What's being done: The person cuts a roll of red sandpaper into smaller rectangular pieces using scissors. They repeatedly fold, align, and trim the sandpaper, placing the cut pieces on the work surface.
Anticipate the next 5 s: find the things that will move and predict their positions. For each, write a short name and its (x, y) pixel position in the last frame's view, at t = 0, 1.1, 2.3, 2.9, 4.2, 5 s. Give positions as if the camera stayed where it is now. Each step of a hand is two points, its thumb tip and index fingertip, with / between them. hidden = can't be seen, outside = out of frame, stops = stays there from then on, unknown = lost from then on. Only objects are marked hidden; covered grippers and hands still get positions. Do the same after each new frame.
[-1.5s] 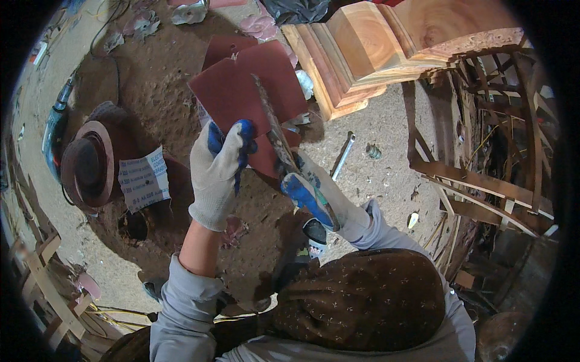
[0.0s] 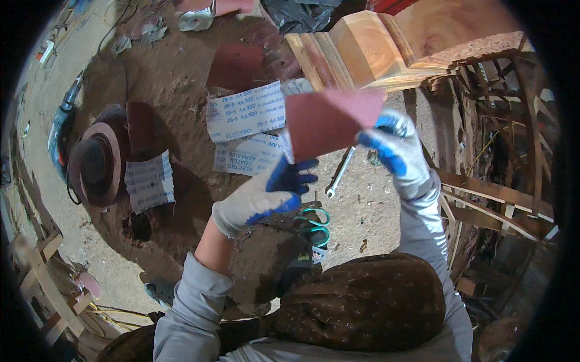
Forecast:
large scissors with teal handles: (295, 229) (295, 229) (281, 224) (295, 227) (296, 156) (305, 147)
red sandpaper sheet with printed backing: (328, 122) (285, 134) (223, 91) (189, 86) (243, 99) (257, 93)
left hand: (291, 200)/(302, 154) (270, 140)/(275, 134) (227, 122)/(221, 113) (198, 123)/(196, 114) (260, 130)/(254, 118) (272, 133)/(279, 129)
right hand: (354, 137)/(345, 120) (310, 150)/(315, 140) (303, 240)/(293, 214) (303, 236)/(297, 210) (284, 185)/(275, 150) (284, 179)/(285, 145)

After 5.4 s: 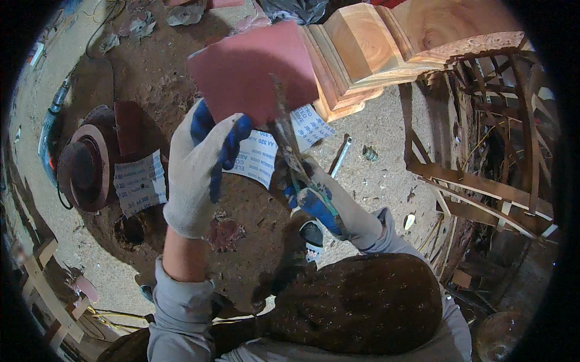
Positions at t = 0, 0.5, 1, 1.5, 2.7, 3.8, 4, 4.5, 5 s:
large scissors with teal handles: (294, 161) (288, 166) (289, 167) (287, 166) (309, 162) (291, 167) (288, 166) (292, 167) (284, 166)
red sandpaper sheet with printed backing: (255, 75) (266, 97) (266, 100) (266, 106) (227, 77) (260, 104) (242, 113) (255, 103) (252, 105)
left hand: (239, 117)/(241, 104) (234, 126)/(243, 110) (241, 135)/(246, 119) (246, 135)/(250, 119) (213, 118)/(213, 98) (244, 132)/(249, 135) (245, 135)/(250, 135) (249, 138)/(251, 128) (239, 139)/(242, 128)
right hand: (290, 195)/(280, 161) (293, 197)/(280, 180) (295, 197)/(282, 180) (292, 201)/(286, 181) (320, 190)/(303, 161) (281, 190)/(279, 165) (279, 189)/(278, 172) (282, 190)/(277, 162) (281, 190)/(275, 173)

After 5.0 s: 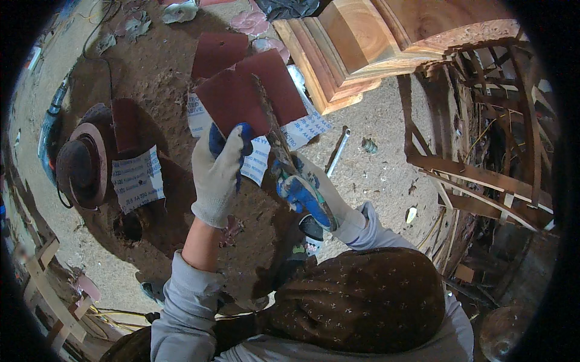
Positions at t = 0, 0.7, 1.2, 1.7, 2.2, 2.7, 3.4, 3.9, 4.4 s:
large scissors with teal handles: (284, 156) (290, 235) (286, 232) (286, 232) (286, 232) (286, 232) (286, 232) (286, 231) (296, 164)
red sandpaper sheet with printed backing: (251, 95) (194, 61) stops
red sandpaper sheet with printed backing: (198, 116) (233, 102) (237, 123) (248, 135) (275, 130) (261, 118) (267, 105) (203, 73) (199, 62)
left hand: (238, 129)/(241, 119) (206, 132)/(189, 128) (184, 101)/(188, 93) (220, 111)/(228, 103) (261, 133)/(264, 114) (244, 119)/(243, 104) (252, 137)/(250, 124) (206, 113)/(203, 107) (208, 110)/(211, 107)
right hand: (281, 181)/(275, 165) (307, 247)/(298, 225) (306, 149)/(290, 127) (291, 147)/(290, 133) (302, 110)/(305, 100) (283, 144)/(279, 142) (287, 145)/(283, 132) (310, 239)/(295, 222) (295, 204)/(288, 176)

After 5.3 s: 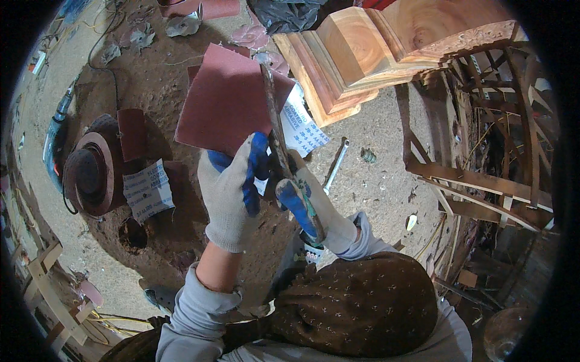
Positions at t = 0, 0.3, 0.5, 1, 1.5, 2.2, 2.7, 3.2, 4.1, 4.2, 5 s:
large scissors with teal handles: (284, 161) (286, 162) (283, 174) (284, 173) (286, 175) (293, 187) (301, 199) (294, 188) (301, 172) (298, 172) (287, 185)
red sandpaper sheet with printed backing: (234, 101) (238, 103) (218, 93) (243, 114) (249, 117) (238, 109) (251, 141) (261, 148) (266, 122) (264, 123) (255, 125)
left hand: (250, 136)/(245, 130) (253, 139)/(247, 129) (236, 130)/(228, 116) (235, 139)/(236, 105) (235, 144)/(240, 109) (230, 139)/(233, 113) (216, 144)/(230, 125) (223, 156)/(240, 138) (258, 150)/(255, 128) (258, 148)/(257, 130) (243, 143)/(245, 134)
right hand: (276, 181)/(268, 156) (269, 186)/(267, 157) (276, 197)/(272, 167) (298, 201)/(280, 176) (292, 202)/(285, 188) (297, 211)/(296, 180) (323, 219)/(296, 211) (316, 216)/(291, 200) (295, 191)/(300, 162) (294, 192)/(297, 164) (281, 206)/(284, 185)

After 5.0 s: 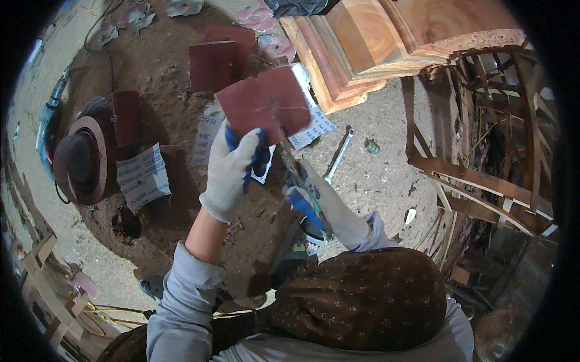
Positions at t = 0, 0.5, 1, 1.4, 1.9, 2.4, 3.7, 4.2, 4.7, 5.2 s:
large scissors with teal handles: (295, 174) (285, 235) (290, 232) (290, 232) (290, 232) (290, 232) (290, 165) (292, 159) (292, 158) (295, 163)
red sandpaper sheet with printed backing: (264, 106) (157, 108) stops
red sandpaper sheet with printed backing: (228, 150) (228, 150) (241, 145) (268, 141) (263, 129) (248, 110) (226, 88) (237, 89) (241, 91) (251, 80)
left hand: (247, 126)/(249, 117) (206, 152)/(181, 136) (211, 133)/(219, 126) (257, 151)/(262, 127) (243, 126)/(248, 118) (246, 139)/(234, 114) (239, 119)/(223, 100) (251, 122)/(230, 101) (252, 116)/(237, 101) (241, 116)/(242, 108)
right hand: (285, 196)/(287, 172) (313, 238)/(304, 214) (275, 147)/(274, 132) (293, 122)/(293, 118) (278, 158)/(272, 152) (289, 198)/(282, 180) (282, 195)/(279, 163) (293, 162)/(276, 154) (279, 179)/(278, 155) (295, 196)/(287, 165)

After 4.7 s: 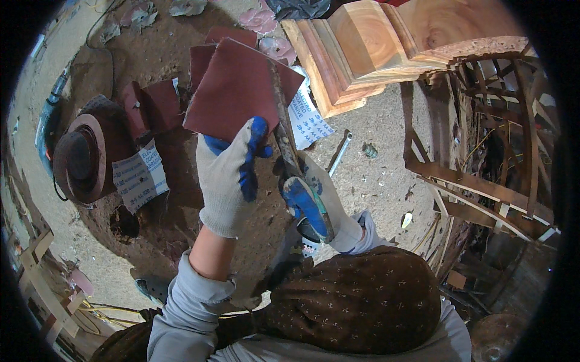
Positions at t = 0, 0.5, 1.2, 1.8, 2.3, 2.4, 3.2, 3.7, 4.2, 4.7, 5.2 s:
large scissors with teal handles: (291, 161) (294, 166) (291, 166) (302, 192) (291, 184) (291, 182) (297, 167) (289, 173) (289, 172) (280, 174) (284, 229)
red sandpaper sheet with printed backing: (243, 94) (254, 83) (265, 99) (244, 124) (252, 132) (251, 131) (254, 109) (263, 112) (261, 113) (253, 117) (163, 118)
left hand: (253, 119)/(239, 103) (242, 118)/(243, 110) (245, 127)/(248, 121) (215, 119)/(220, 97) (210, 128)/(224, 110) (209, 128)/(220, 109) (256, 136)/(259, 136) (257, 144)/(259, 144) (259, 143)/(263, 142) (253, 149)/(256, 147) (213, 139)/(237, 131)
right hand: (277, 181)/(276, 157) (292, 198)/(286, 168) (289, 198)/(291, 188) (310, 220)/(297, 201) (307, 207)/(285, 193) (302, 207)/(285, 194) (290, 186)/(291, 163) (291, 196)/(282, 172) (291, 196)/(282, 184) (278, 196)/(278, 182) (301, 228)/(299, 209)

